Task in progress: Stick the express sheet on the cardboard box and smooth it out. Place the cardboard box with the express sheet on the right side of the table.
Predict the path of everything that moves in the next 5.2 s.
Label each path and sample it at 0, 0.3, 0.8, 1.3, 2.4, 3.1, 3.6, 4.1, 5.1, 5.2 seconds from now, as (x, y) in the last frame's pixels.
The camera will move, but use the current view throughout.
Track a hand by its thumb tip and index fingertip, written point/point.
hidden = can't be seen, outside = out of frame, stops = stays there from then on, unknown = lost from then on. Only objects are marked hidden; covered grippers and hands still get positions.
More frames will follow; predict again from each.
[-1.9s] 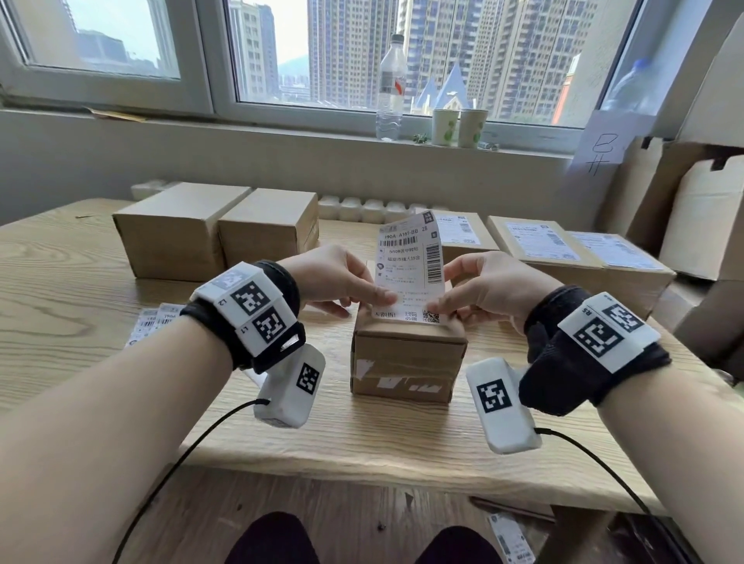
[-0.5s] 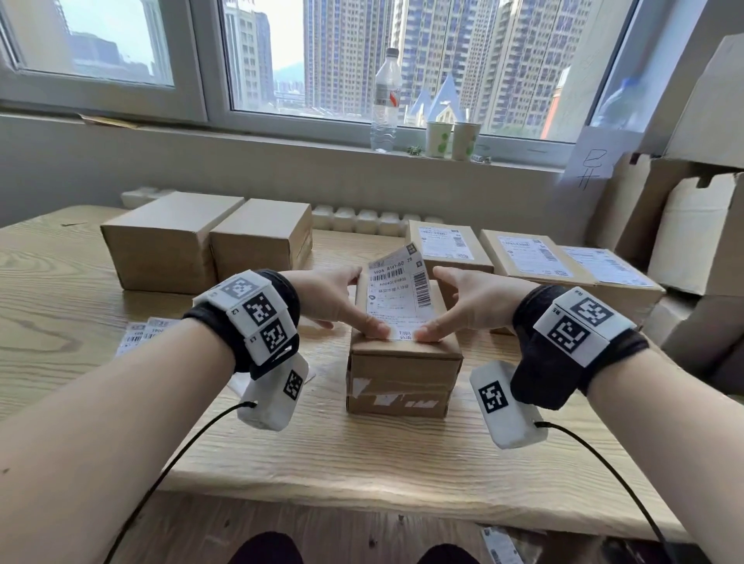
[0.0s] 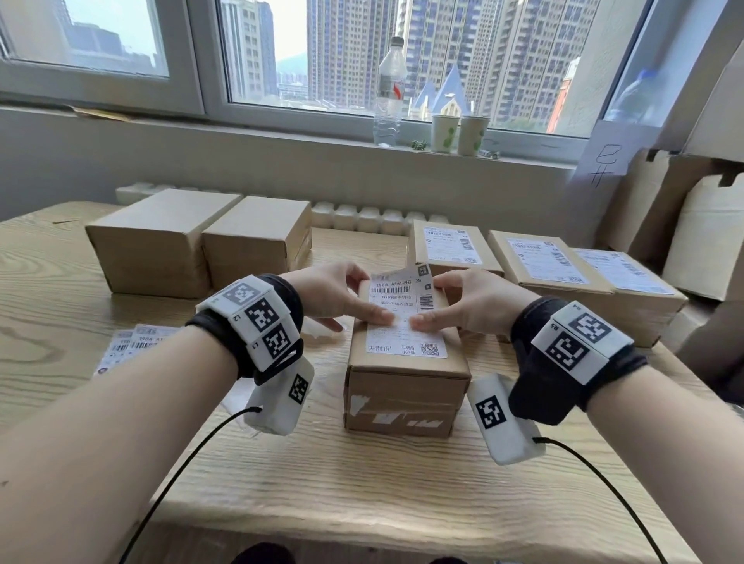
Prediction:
small cardboard box with torn tape: (405, 370) (405, 370) (405, 370) (405, 370) (387, 375) (389, 373) (368, 345) (352, 198) (367, 263) (364, 266)
white express sheet: (403, 312) (403, 316) (402, 318) (401, 319) (395, 329) (397, 328) (382, 298) (360, 159) (364, 235) (365, 237)
left hand: (394, 317)/(375, 285) (395, 294)/(371, 285) (381, 276)/(374, 266) (377, 276)/(390, 279) (388, 289)/(389, 291) (392, 316)/(362, 317) (376, 300)/(336, 322) (350, 177)/(320, 159) (361, 251)/(344, 232) (359, 249)/(347, 229)
right hand: (407, 322)/(425, 281) (410, 298)/(427, 283) (425, 285)/(402, 277) (431, 294)/(401, 279) (407, 355)/(426, 292) (431, 329)/(429, 301) (399, 327)/(407, 269) (376, 214)/(392, 148) (391, 260)/(380, 241) (389, 263)/(379, 246)

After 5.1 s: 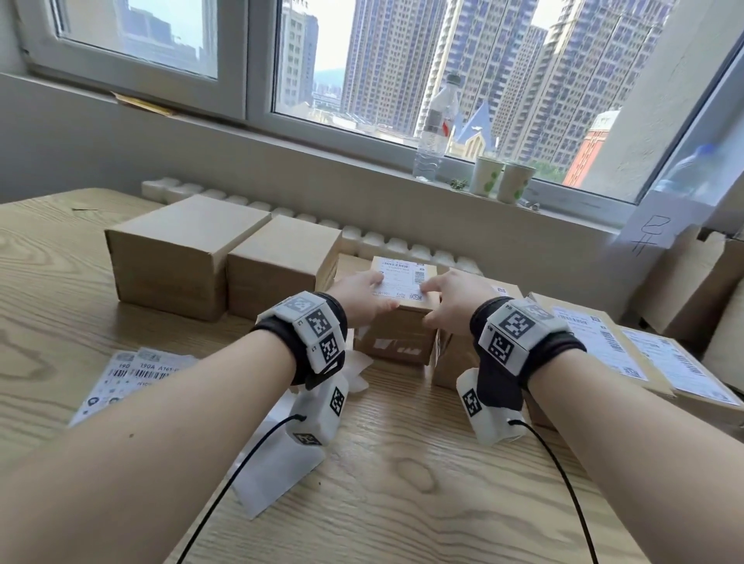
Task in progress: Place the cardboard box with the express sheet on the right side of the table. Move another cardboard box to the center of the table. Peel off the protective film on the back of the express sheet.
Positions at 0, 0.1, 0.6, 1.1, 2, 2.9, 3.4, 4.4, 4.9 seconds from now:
medium cardboard box: (285, 263) (285, 263) (285, 263) (249, 258) (265, 223) (503, 493) (486, 490) (477, 480) (477, 480)
white express sheet: (149, 372) (149, 372) (149, 372) (149, 372) (149, 372) (149, 372) (149, 372) (149, 372) (137, 422)
left hand: (396, 301)/(378, 273) (395, 299)/(383, 272) (288, 240)/(283, 231) (271, 241)/(271, 222) (260, 166)/(258, 159) (462, 382)/(460, 355) (454, 388)/(436, 379) (152, 357)/(136, 345) (164, 353)/(156, 350)
right hand: (429, 316)/(417, 291) (426, 319)/(415, 296) (327, 269)/(316, 247) (305, 262)/(311, 268) (339, 188)/(344, 178) (537, 448)/(530, 372) (511, 444)/(512, 397) (200, 358)/(184, 360) (229, 357)/(216, 353)

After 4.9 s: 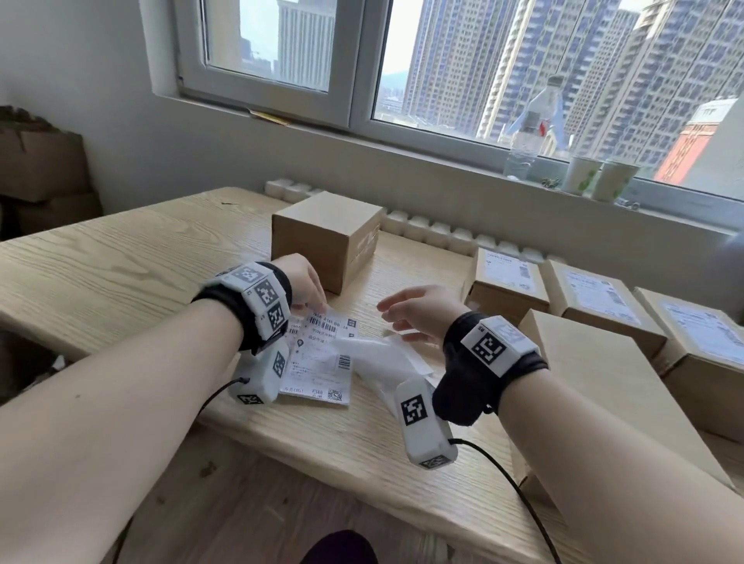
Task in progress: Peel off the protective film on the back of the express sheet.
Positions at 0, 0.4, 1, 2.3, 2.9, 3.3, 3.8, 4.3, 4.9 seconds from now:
white express sheet: (319, 357) (396, 268) (471, 272) (543, 322) (544, 324) (537, 330) (538, 342) (548, 295) (602, 287)
translucent backing film: hidden hidden hidden hidden hidden hidden hidden (503, 254) (439, 322)
left hand: (328, 310)/(324, 307) (393, 202)/(385, 203) (455, 215)/(443, 215) (553, 265)/(551, 266) (567, 273)/(559, 272) (524, 244)/(539, 254) (559, 267)/(551, 266) (477, 269)/(476, 271) (393, 311)/(387, 314)
right hand: (382, 315)/(374, 311) (408, 255)/(408, 257) (496, 304)/(497, 295) (570, 263)/(582, 257) (574, 261)/(572, 261) (571, 264)/(566, 267) (554, 268)/(556, 268) (604, 260)/(606, 261) (672, 261)/(671, 254)

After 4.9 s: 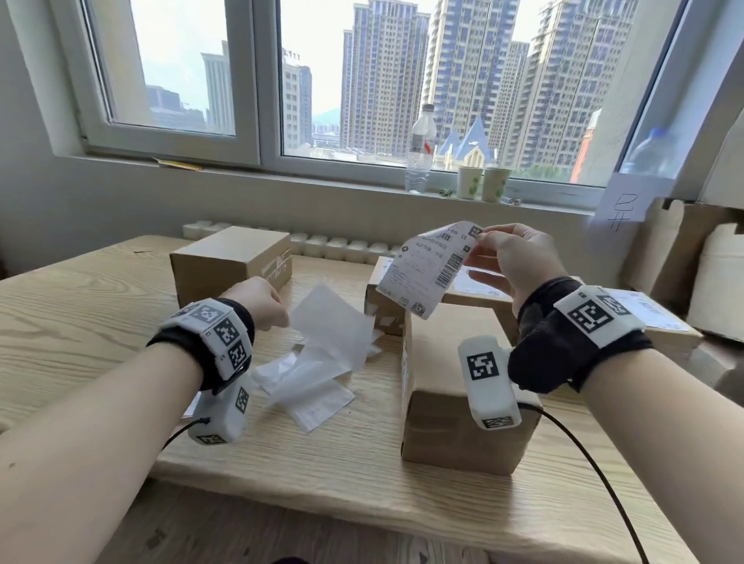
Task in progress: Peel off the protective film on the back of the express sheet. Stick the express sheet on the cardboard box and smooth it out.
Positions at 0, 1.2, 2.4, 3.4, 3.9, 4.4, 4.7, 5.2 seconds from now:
white express sheet: (428, 267) (473, 321) (469, 334) (466, 344) (465, 344) (464, 344) (463, 349) (463, 352)
translucent backing film: (332, 326) (356, 360) stops
left hand: (286, 323)/(283, 326) (453, 338)/(438, 335) (462, 377)/(446, 329) (461, 379)/(447, 291) (457, 378)/(443, 288) (450, 350)/(425, 302) (454, 323)/(425, 305) (446, 303)/(423, 302)
right hand: (483, 239)/(479, 234) (486, 353)/(490, 306) (471, 375)/(478, 298) (481, 385)/(489, 299) (481, 381)/(488, 301) (466, 355)/(482, 316) (464, 332)/(480, 307) (466, 307)/(480, 307)

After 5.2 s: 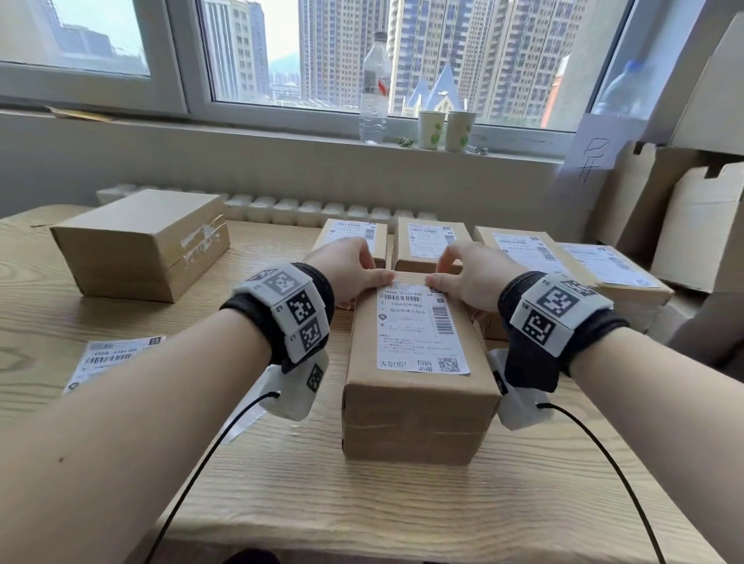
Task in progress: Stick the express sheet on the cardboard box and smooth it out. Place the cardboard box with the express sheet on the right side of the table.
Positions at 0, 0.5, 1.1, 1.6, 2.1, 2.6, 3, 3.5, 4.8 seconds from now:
medium cardboard box: (418, 379) (418, 379) (418, 379) (418, 379) (416, 375) (420, 343) (358, 196) (237, 137) (251, 250)
white express sheet: (418, 328) (417, 327) (413, 326) (414, 325) (420, 325) (426, 295) (366, 178) (253, 127) (266, 227)
left hand: (398, 273)/(372, 272) (398, 273)/(372, 273) (395, 270)/(376, 269) (409, 324)/(382, 267) (438, 372)/(397, 281) (414, 292)/(384, 309) (351, 178)/(336, 164) (217, 135)/(201, 95) (179, 168)/(173, 158)
right hand: (421, 276)/(437, 274) (411, 278)/(441, 276) (439, 363)/(429, 287) (438, 339)/(432, 302) (433, 337)/(433, 300) (453, 294)/(461, 307) (402, 187)/(428, 161) (286, 170)/(307, 109) (215, 201)/(213, 192)

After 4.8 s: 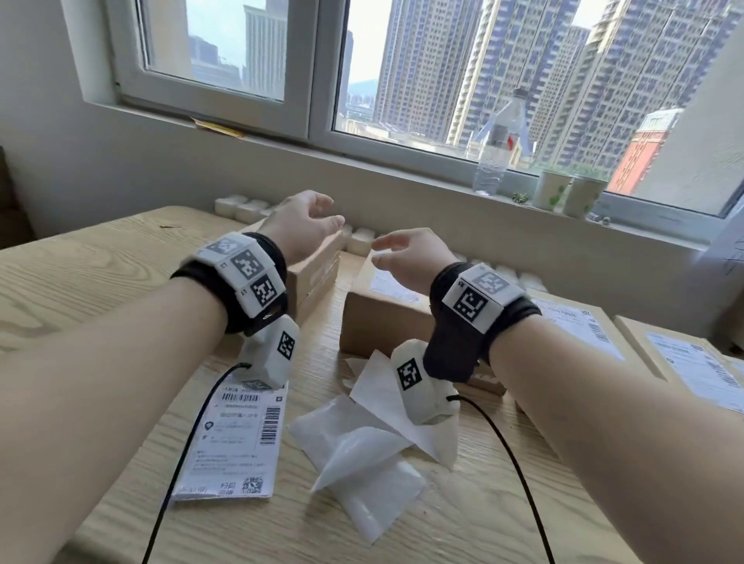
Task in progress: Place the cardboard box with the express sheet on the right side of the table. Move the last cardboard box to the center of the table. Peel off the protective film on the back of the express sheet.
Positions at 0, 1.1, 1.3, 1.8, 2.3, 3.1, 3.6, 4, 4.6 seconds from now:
large cardboard box: (308, 270) (242, 234) (274, 213) (531, 331) (700, 506) (637, 529) stops
white express sheet: (236, 440) (236, 440) (236, 440) (236, 440) (236, 440) (236, 440) (236, 440) (229, 459) (290, 395)
left hand: (341, 215)/(330, 201) (226, 198)/(202, 213) (238, 162)/(225, 180) (480, 226)/(455, 259) (646, 390)/(582, 401) (549, 354)/(493, 357) (277, 330)/(261, 329) (262, 404)/(231, 373) (317, 321)/(306, 321)
right hand: (372, 256)/(366, 243) (280, 250)/(283, 247) (325, 207)/(343, 214) (597, 279)/(584, 274) outside/(724, 432) (700, 390)/(692, 375) (352, 358)/(347, 356) (281, 398)/(289, 390) (345, 329)/(357, 307)

